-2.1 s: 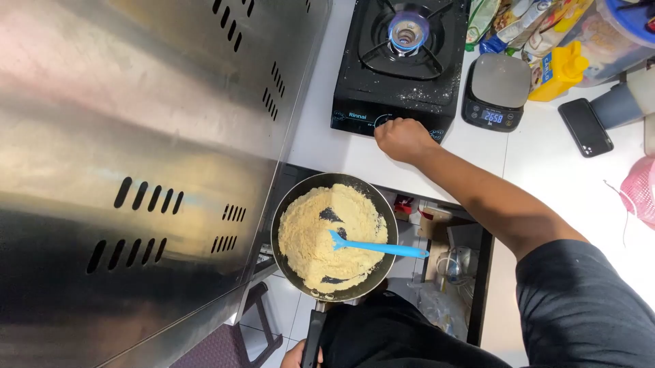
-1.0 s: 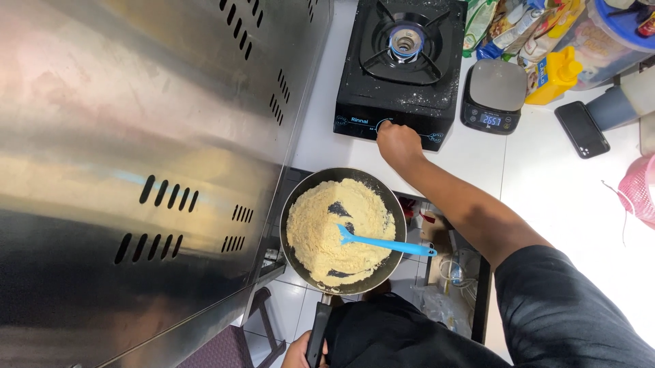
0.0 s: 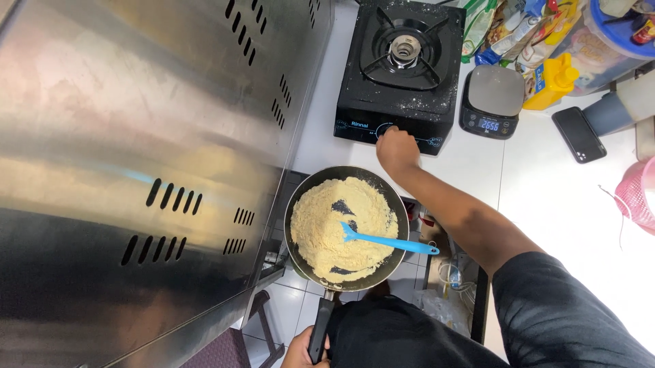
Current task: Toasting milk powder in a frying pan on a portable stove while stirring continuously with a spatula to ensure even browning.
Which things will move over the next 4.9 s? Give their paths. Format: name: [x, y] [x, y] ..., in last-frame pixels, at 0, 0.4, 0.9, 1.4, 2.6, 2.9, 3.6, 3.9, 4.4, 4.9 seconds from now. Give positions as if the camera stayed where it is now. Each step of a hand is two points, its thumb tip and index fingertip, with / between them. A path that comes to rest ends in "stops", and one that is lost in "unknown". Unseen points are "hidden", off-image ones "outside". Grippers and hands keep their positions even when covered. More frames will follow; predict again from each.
black frying pan with milk powder: [346, 229] [348, 227] [347, 232] [346, 239] [348, 239] [348, 237] [347, 237] [348, 236] [349, 234] [369, 196]
blue silicone spatula: [386, 241] [388, 238] [388, 243] [389, 247] [389, 250] [389, 250] [388, 248] [388, 249] [389, 247] [407, 218]
left hand: [337, 356]/[328, 345] [339, 354]/[330, 342] [338, 359]/[332, 349] outside/[340, 358] outside/[335, 362] outside/[334, 361] outside/[333, 360] [335, 367]/[332, 359] [336, 365]/[333, 358] [343, 342]/[340, 329]
right hand: [383, 137]/[391, 145] [396, 151]/[384, 153] [400, 150]/[394, 161] [390, 149]/[384, 153] [396, 149]/[388, 153] [396, 148]/[389, 153] [396, 148]/[389, 152] [397, 148]/[389, 152] [377, 139]/[392, 155] [435, 241]/[453, 235]

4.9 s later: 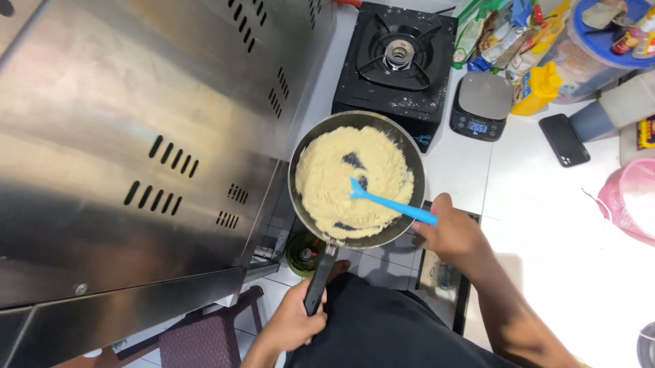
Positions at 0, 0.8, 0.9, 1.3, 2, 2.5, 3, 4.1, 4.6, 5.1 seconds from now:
black frying pan with milk powder: [356, 181] [456, 190] [458, 193] [466, 197] [421, 121] [401, 27] [405, 12] [401, 13] [401, 20] [404, 24]
blue silicone spatula: [391, 203] [479, 200] [473, 221] [523, 194] [461, 128] [490, 44] [431, 57] [414, 20] outside [397, 34]
left hand: [325, 315]/[323, 303] [359, 298]/[366, 289] [360, 297]/[368, 289] [364, 298]/[371, 289] [357, 240]/[361, 229] [369, 133]/[373, 124] [372, 113]/[376, 108] [365, 92]/[352, 87] [357, 94]/[346, 101] [357, 96]/[344, 96]
right hand: [416, 225]/[433, 220] [514, 234]/[505, 209] [517, 265]/[502, 237] [572, 263]/[560, 228] [498, 189]/[506, 158] [521, 92]/[519, 89] [487, 59]/[466, 57] [449, 38]/[431, 34] outside [447, 11]/[417, 19]

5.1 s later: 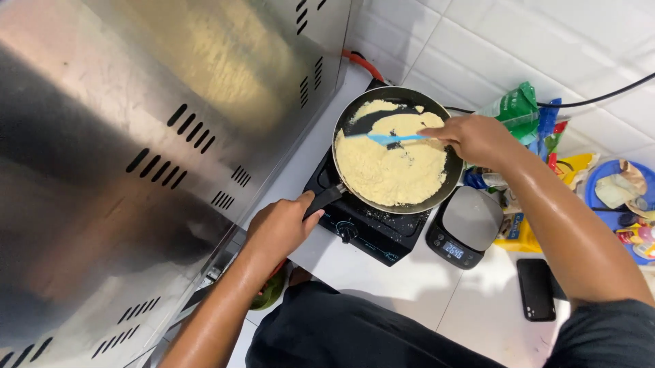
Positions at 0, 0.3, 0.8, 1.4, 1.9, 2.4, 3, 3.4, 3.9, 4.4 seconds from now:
blue silicone spatula: [394, 138] [449, 174] [414, 162] [408, 176] [417, 174] [433, 105] [409, 179] [390, 196] [416, 150] [412, 156]
right hand: [452, 136]/[419, 131] [546, 178]/[489, 168] [463, 183]/[438, 169] [449, 208]/[432, 192] [450, 212]/[435, 190] [480, 122]/[463, 112] [435, 213]/[427, 203] [423, 215]/[424, 218] [444, 180]/[432, 162] [430, 186]/[416, 169]

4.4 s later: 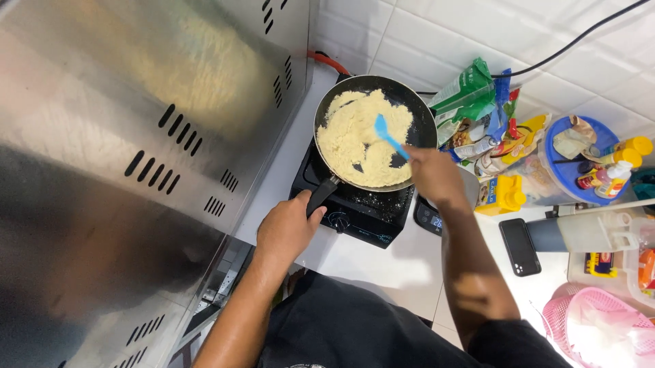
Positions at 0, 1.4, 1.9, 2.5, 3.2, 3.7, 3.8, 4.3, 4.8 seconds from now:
blue silicone spatula: [390, 138] [435, 116] [395, 163] [393, 145] [378, 137] [381, 140] [398, 138] [418, 152] [400, 143]
left hand: [321, 211]/[308, 198] [312, 201]/[296, 182] [319, 209]/[306, 193] [323, 218]/[310, 199] [318, 220]/[309, 199] [319, 220]/[313, 199] [319, 220]/[314, 199] [319, 225]/[313, 207] [329, 219]/[327, 215]
right hand: [412, 163]/[396, 150] [478, 70]/[454, 87] [429, 154]/[419, 154] [424, 171]/[417, 162] [406, 165]/[393, 152] [417, 161]/[402, 151] [442, 162]/[422, 152] [451, 166]/[434, 164] [428, 167]/[420, 165]

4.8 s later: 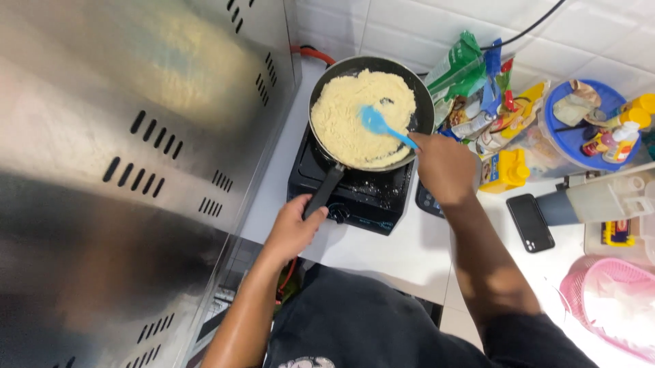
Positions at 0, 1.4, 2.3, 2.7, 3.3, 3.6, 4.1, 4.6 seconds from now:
blue silicone spatula: [388, 129] [353, 117] [381, 114] [377, 109] [395, 119] [377, 105] [397, 72] [393, 66]
left hand: [323, 211]/[323, 207] [312, 209]/[319, 211] [318, 215]/[322, 212] [316, 219]/[314, 199] [313, 219]/[314, 205] [316, 217]/[318, 207] [317, 214]/[320, 203] [318, 210]/[318, 203]
right hand: [417, 150]/[411, 148] [389, 136]/[379, 141] [406, 126]/[397, 121] [401, 122]/[390, 116] [440, 117]/[415, 115] [409, 106]/[387, 100] [432, 76]/[432, 78] [448, 62]/[421, 58]

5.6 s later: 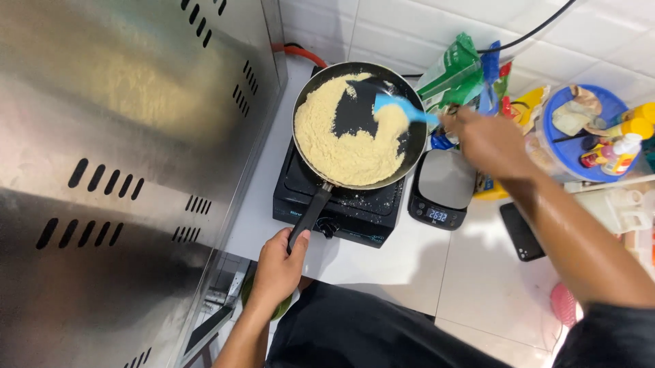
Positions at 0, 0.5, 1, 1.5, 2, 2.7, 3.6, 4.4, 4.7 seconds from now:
black frying pan with milk powder: [360, 126] [354, 129] [352, 129] [349, 129] [347, 134] [339, 135] [341, 133] [348, 135] [349, 136]
blue silicone spatula: [408, 111] [404, 161] [386, 118] [380, 118] [380, 152] [384, 81] [355, 166] [372, 130] [352, 140]
left hand: [305, 232]/[304, 250] [302, 232]/[304, 250] [306, 234]/[305, 248] [304, 235]/[305, 246] [302, 235]/[301, 250] [283, 226]/[284, 212] [286, 226]/[289, 213] [296, 231]/[293, 218] [294, 232]/[294, 220]
right hand: [449, 127]/[450, 120] [480, 181]/[450, 166] [426, 135]/[417, 127] [414, 135]/[402, 134] [423, 163]/[412, 164] [427, 104]/[418, 99] [410, 165]/[390, 166] [403, 160]/[390, 148] [383, 152]/[373, 147]

